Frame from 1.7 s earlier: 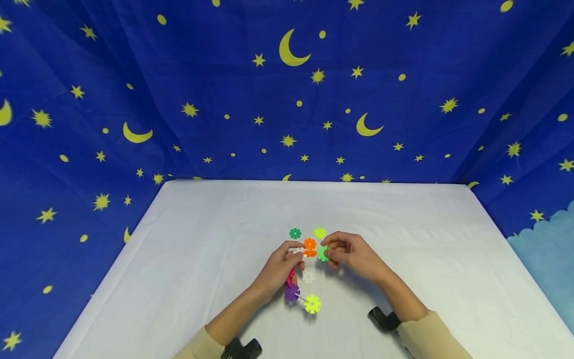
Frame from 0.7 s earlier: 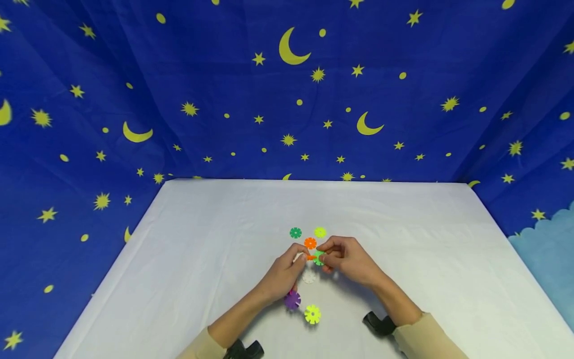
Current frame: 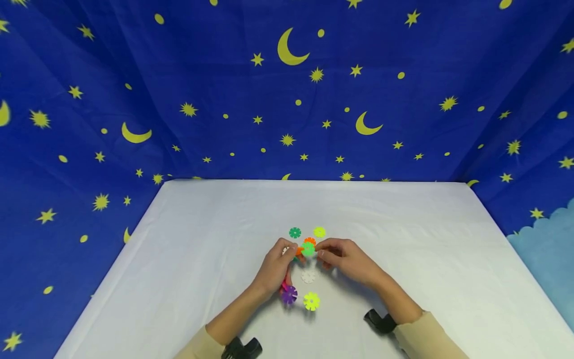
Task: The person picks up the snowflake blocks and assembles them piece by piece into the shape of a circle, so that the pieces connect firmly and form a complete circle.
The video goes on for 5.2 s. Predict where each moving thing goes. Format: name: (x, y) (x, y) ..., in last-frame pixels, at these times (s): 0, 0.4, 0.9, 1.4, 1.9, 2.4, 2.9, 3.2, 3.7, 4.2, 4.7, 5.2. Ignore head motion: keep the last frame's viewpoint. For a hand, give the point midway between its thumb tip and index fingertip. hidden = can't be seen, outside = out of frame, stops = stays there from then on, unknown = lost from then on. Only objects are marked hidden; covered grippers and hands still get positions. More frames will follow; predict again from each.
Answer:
light green snowflake block: (309, 249) (300, 241) (303, 243) (303, 243) (304, 244) (305, 245) (306, 247) (306, 248) (306, 249) (305, 249) (303, 252) (301, 250)
white snowflake block: (309, 275) (309, 275) (309, 276) (318, 251) (316, 248) (317, 248) (317, 250) (316, 251) (316, 250) (315, 250) (312, 250) (311, 249)
right hand: (314, 254) (307, 269) (311, 275) (313, 256) (316, 252) (317, 253) (316, 255) (316, 256) (314, 254) (313, 253) (312, 253) (323, 242)

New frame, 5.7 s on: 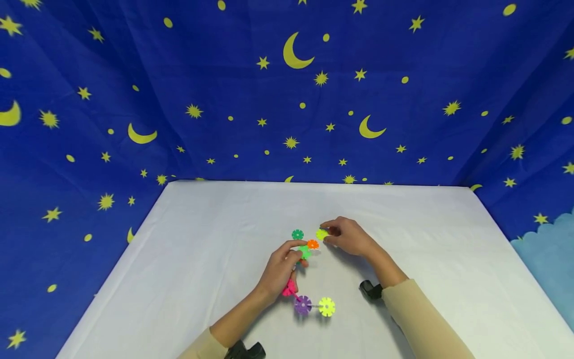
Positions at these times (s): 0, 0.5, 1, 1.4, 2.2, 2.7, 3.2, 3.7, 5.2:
chain of interlocked snowflake blocks: (290, 288) (290, 288) (290, 289) (290, 288) (291, 290) (291, 293) (292, 293) (292, 298) (293, 308)
light green snowflake block: (305, 253) (306, 255) (305, 255) (305, 253) (305, 255) (305, 256) (302, 253) (298, 256) (292, 260)
neon yellow snowflake block: (322, 234) (320, 237) (325, 243) (327, 247) (325, 254) (323, 256) (322, 256) (317, 257) (314, 258)
right hand: (321, 235) (319, 237) (323, 241) (324, 245) (323, 251) (322, 254) (320, 253) (317, 253) (317, 241)

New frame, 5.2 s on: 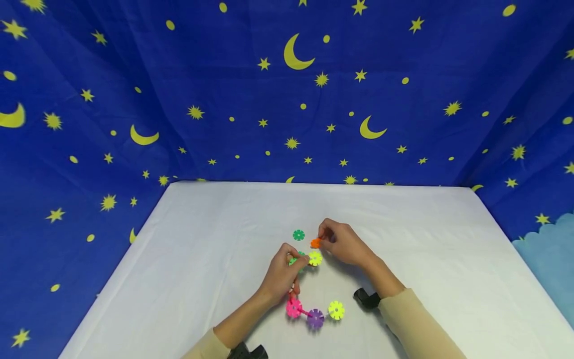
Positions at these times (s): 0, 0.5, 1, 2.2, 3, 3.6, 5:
chain of interlocked snowflake blocks: (294, 308) (296, 307) (297, 306) (299, 306) (294, 303) (282, 293) (279, 288)
light green snowflake block: (293, 260) (290, 260) (290, 260) hidden (293, 263) (281, 255) (276, 252)
neon yellow snowflake block: (315, 258) (312, 256) (310, 255) (311, 255) (306, 252) (295, 243) (289, 240)
orange snowflake block: (316, 243) (321, 245) (324, 253) (321, 257) (317, 254) (306, 248) (300, 242)
left hand: (303, 259) (305, 251) (304, 250) (306, 250) (300, 247) (288, 238) (283, 234)
right hand: (318, 241) (321, 244) (327, 254) (320, 260) (315, 257) (309, 257) (306, 259)

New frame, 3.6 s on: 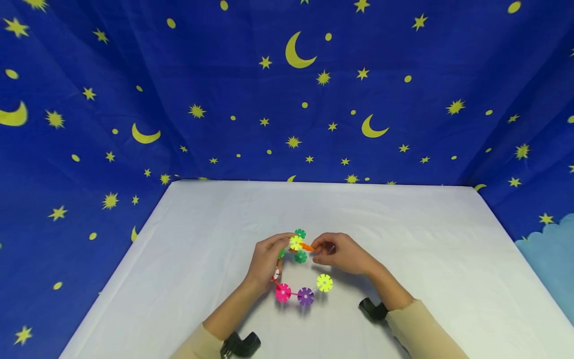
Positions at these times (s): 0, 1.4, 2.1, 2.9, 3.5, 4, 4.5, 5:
chain of interlocked snowflake blocks: (283, 292) (280, 287) (282, 290) (284, 291) (285, 299) (285, 305) (293, 304) (298, 306)
light green snowflake block: (282, 254) (277, 251) (279, 253) (282, 254) (287, 260) (288, 265) (283, 256) hidden
teal green snowflake block: (300, 256) (308, 260) (316, 251) (318, 248) (319, 249) (320, 255) (317, 252) (312, 252)
left hand: (289, 237) (284, 233) (287, 236) (290, 237) (297, 241) (300, 245) (298, 244) (296, 249)
right hand: (310, 256) (307, 258) (313, 248) (316, 246) (316, 247) (316, 252) (312, 249) (308, 252)

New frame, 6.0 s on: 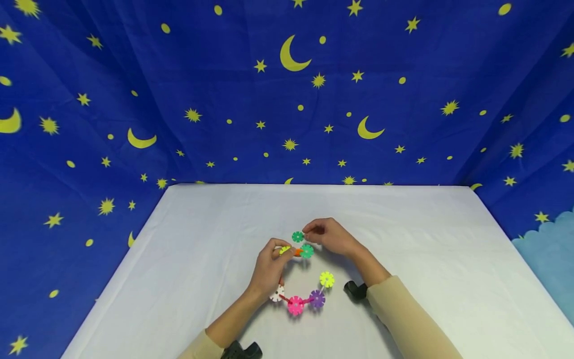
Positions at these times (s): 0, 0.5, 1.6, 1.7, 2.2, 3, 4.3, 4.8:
chain of interlocked snowflake blocks: (296, 306) (296, 307) (297, 306) (298, 304) (300, 305) (305, 308) (308, 307) (309, 298)
teal green snowflake block: (298, 236) (299, 237) (316, 247) (315, 247) (315, 254) (317, 255) (315, 254) (310, 248)
right hand: (302, 235) (298, 238) (316, 250) (317, 251) (318, 260) (318, 260) (313, 259) (321, 260)

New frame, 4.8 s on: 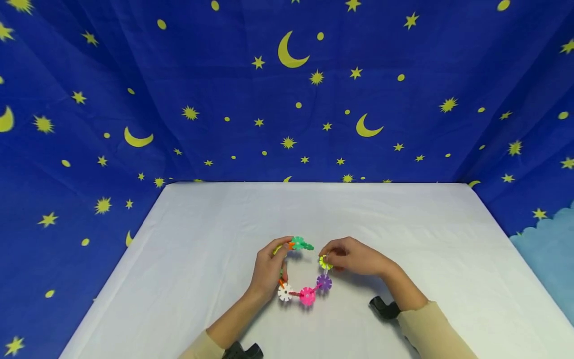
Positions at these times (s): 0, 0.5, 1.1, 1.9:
neon yellow snowflake block: (277, 250) (278, 250) (279, 251) (290, 254)

